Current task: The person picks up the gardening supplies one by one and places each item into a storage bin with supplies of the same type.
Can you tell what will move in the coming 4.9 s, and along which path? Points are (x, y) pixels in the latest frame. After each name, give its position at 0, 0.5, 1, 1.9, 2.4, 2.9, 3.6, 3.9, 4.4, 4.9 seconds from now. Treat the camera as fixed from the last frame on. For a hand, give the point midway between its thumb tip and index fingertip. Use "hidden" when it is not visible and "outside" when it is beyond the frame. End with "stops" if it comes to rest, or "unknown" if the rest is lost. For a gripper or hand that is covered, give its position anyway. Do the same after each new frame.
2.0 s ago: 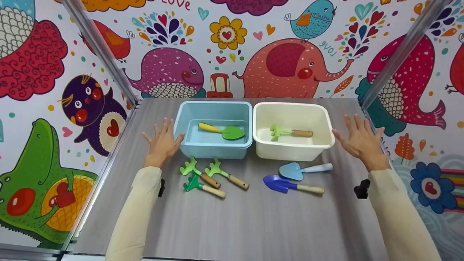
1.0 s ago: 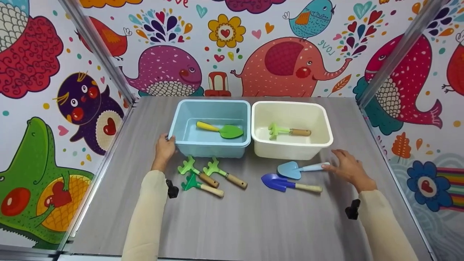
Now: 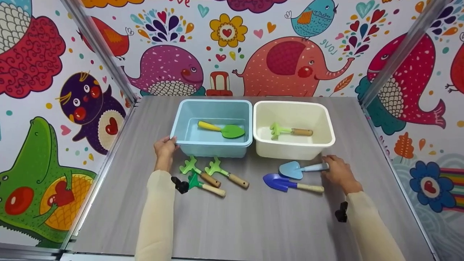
right hand: (322, 168) (321, 168) (319, 170) (321, 172) (322, 172) (319, 172) (319, 175) (320, 176) (313, 178) (306, 185)

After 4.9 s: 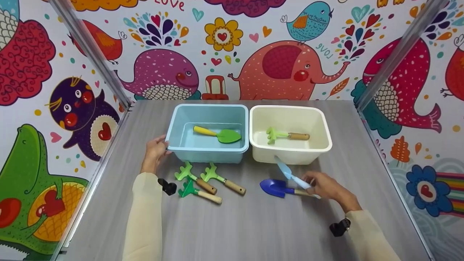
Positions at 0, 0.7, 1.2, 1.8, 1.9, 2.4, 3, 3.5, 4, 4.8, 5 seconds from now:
light blue trowel: (293, 178) (289, 179) (283, 180) (278, 170) (278, 170) (271, 164) (267, 153) (259, 146) (252, 140) (240, 135) (237, 132)
right hand: (304, 191) (297, 191) (290, 191) (284, 184) (283, 183) (275, 180) (268, 169) (260, 162) (254, 156) (243, 151) (240, 148)

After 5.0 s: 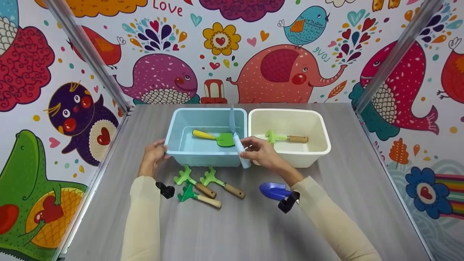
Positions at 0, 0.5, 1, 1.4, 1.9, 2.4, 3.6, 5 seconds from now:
light blue trowel: (236, 136) (230, 131) (223, 127) (222, 123) (219, 124) (219, 124) (217, 135) (212, 149)
right hand: (239, 152) (234, 146) (228, 141) (226, 136) (224, 137) (227, 136) (228, 142) (231, 137)

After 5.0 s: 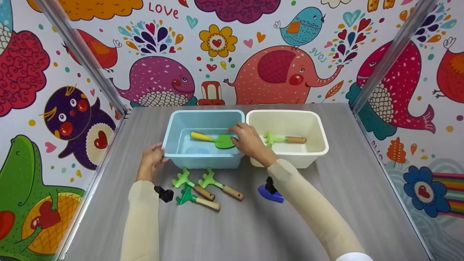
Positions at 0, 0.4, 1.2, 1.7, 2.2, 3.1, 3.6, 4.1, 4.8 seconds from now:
right hand: (229, 139) (232, 139) (241, 147) (248, 155) (255, 165) (268, 179) (275, 181) (281, 186) (291, 192)

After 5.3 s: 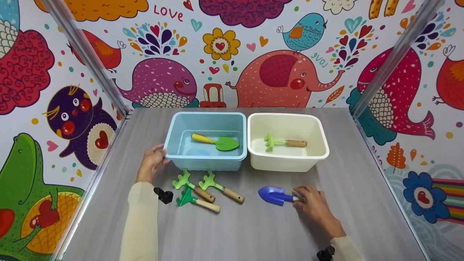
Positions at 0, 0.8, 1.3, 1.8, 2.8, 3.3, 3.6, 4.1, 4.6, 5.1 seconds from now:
dark blue trowel with wooden handle: (289, 198) (289, 198) (290, 198) (288, 198) (286, 196) (282, 195) (279, 194) (275, 192) (271, 186) (271, 182)
right hand: (294, 199) (295, 202) (298, 204) (298, 207) (289, 207) (284, 206) (281, 207) (278, 204) (275, 198) (272, 194)

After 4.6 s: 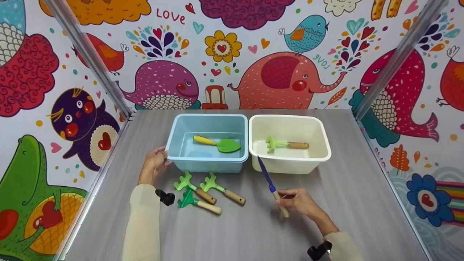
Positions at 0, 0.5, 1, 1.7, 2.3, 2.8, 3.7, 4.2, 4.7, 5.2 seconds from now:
dark blue trowel with wooden handle: (273, 188) (271, 184) (267, 178) (260, 167) (253, 157) (249, 152) (243, 148) (236, 146) (231, 147) (224, 146)
right hand: (276, 200) (274, 196) (269, 190) (264, 178) (256, 169) (253, 164) (246, 160) (240, 156) (236, 159) (230, 155)

